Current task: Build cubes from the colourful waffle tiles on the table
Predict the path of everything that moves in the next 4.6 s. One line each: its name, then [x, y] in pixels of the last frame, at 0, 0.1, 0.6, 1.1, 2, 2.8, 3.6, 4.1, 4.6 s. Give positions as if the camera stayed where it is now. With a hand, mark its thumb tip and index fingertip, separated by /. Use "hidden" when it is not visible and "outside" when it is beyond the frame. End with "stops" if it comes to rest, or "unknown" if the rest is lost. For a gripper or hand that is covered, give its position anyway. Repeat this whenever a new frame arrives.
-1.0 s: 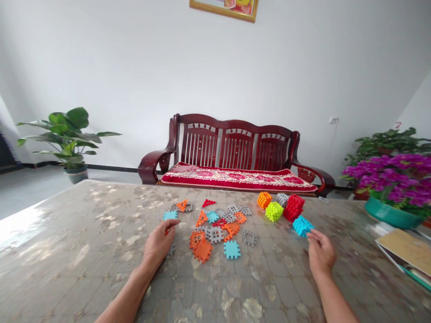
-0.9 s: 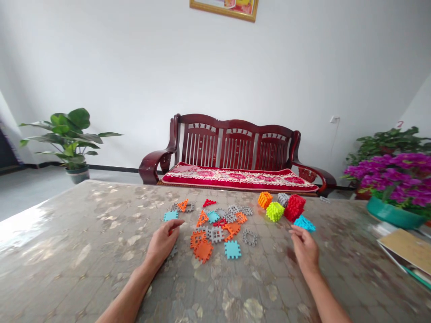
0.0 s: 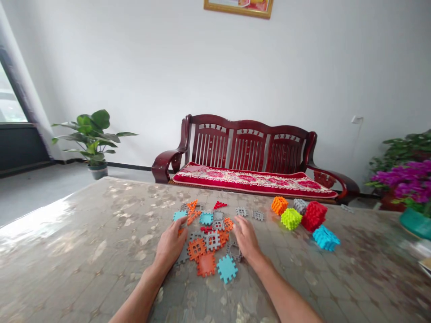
grey window tile: [241, 212] [241, 212] [241, 212] [241, 212] [241, 212] [243, 217] [263, 208] stops
left hand: [185, 228]/[187, 218] [185, 228]/[188, 219] [186, 229]/[190, 224] [187, 229]/[191, 224] [187, 230]/[191, 228] stops
right hand: [236, 225]/[234, 217] [248, 220]/[247, 211] [259, 213]/[260, 218] [265, 216]/[261, 209] [260, 218]/[256, 212] [243, 220]/[242, 215] [261, 211]/[267, 205] [264, 212]/[263, 206] [230, 229]/[223, 218]

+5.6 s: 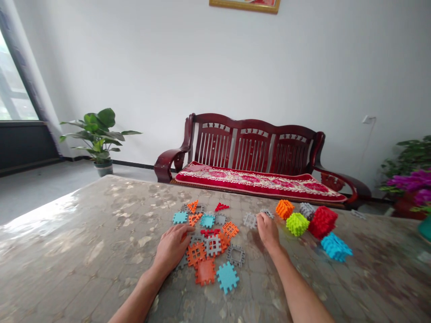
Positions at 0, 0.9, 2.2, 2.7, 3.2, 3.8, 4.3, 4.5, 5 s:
grey lattice tile: [251, 221] [248, 219] [267, 213] [267, 213] [267, 213] [267, 213] [267, 213] [267, 213] hidden
grey square waffle tile: [220, 219] [220, 219] [220, 219] [231, 219] [247, 223] [244, 226] [247, 221] [247, 220] [264, 210]
orange lattice tile: [230, 230] [230, 230] [230, 230] [234, 232] [245, 240] [245, 240] [245, 233] [250, 231] [250, 231]
right hand: [259, 215]/[254, 219] [249, 221]/[251, 213] [238, 220]/[235, 211] [235, 223]/[230, 220] [248, 225]/[251, 220] [253, 227]/[246, 218] [248, 224]/[247, 215] [248, 224]/[247, 215] [264, 214]/[269, 206]

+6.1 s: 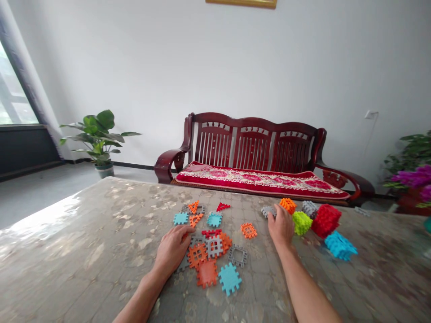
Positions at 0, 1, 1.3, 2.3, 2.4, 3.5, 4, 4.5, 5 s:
light blue square tile: [214, 220] [214, 220] [214, 220] [240, 231] [242, 232] [239, 226] [239, 226] [240, 226] [240, 220]
orange triangle tile: [194, 207] [194, 207] [195, 205] [240, 215] [241, 217] hidden hidden hidden hidden
red waffle tile: [211, 232] [211, 232] [211, 232] [223, 237] [222, 236] [221, 220] stops
left hand: [187, 236]/[194, 233] [187, 216]/[181, 206] [194, 209]/[190, 199] [240, 219]/[239, 210] [241, 228]/[240, 215] [205, 229]/[212, 218] [179, 225]/[181, 218] [184, 224]/[185, 218] [185, 225]/[187, 218]
right hand: [271, 212]/[273, 204] [255, 219]/[250, 217] [255, 219]/[250, 216] [260, 216]/[254, 213] [260, 216]/[254, 212] [258, 218]/[252, 215] [254, 222]/[248, 220] [241, 229]/[238, 222] [246, 222]/[242, 222]

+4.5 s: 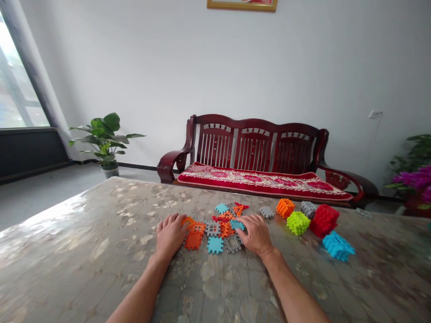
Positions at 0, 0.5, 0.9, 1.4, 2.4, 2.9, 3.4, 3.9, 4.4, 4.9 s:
solid grey tile: [244, 235] [244, 235] [244, 235] [244, 235] [242, 233] [252, 223] [255, 212] [265, 211] stops
light blue square tile: [238, 225] [238, 219] [243, 222] [237, 222] [234, 222] [243, 217] [234, 219] stops
right hand: [239, 228]/[236, 221] [244, 221]/[240, 221] [249, 218]/[245, 215] [244, 225]/[240, 224] [247, 239]/[240, 223] [256, 229]/[252, 214] [260, 216]/[259, 206] [269, 212]/[278, 205] [271, 214]/[273, 208] [268, 215]/[272, 208]

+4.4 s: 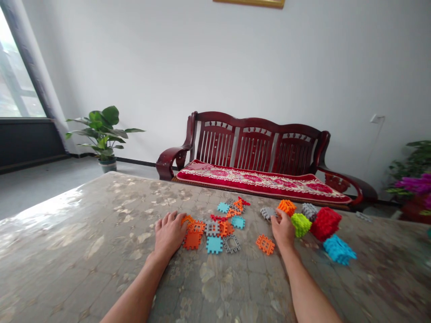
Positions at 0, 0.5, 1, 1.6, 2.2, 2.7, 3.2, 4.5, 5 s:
grey open frame tile: [232, 245] [232, 245] [232, 245] [232, 244] [231, 230] [244, 227] [242, 229] [233, 229] [233, 228]
solid orange tile: [226, 230] [226, 230] [226, 230] [226, 230] [228, 224] [234, 225] stops
right hand: [272, 215]/[274, 209] [268, 216]/[273, 209] [260, 217]/[256, 214] [236, 253]/[229, 230] [237, 227]/[236, 232] [249, 218]/[248, 224] [243, 238]/[240, 220] [240, 232]/[234, 225] [235, 236]/[230, 222]

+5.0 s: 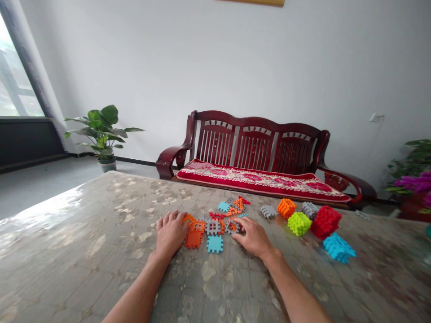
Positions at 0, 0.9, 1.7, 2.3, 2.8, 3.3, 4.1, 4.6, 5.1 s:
grey open frame tile: [234, 227] [269, 210] stops
solid orange tile: [235, 224] [235, 224] [235, 224] [235, 224] [235, 224] [235, 224] [238, 229] [240, 230] [238, 236]
right hand: [236, 235]/[231, 221] [271, 213]/[275, 209] [272, 211]/[276, 208] [270, 211]/[275, 208] [278, 211]/[275, 207] [260, 212]/[256, 207] [246, 223]/[239, 223] [249, 216]/[243, 211] [242, 218]/[235, 218]

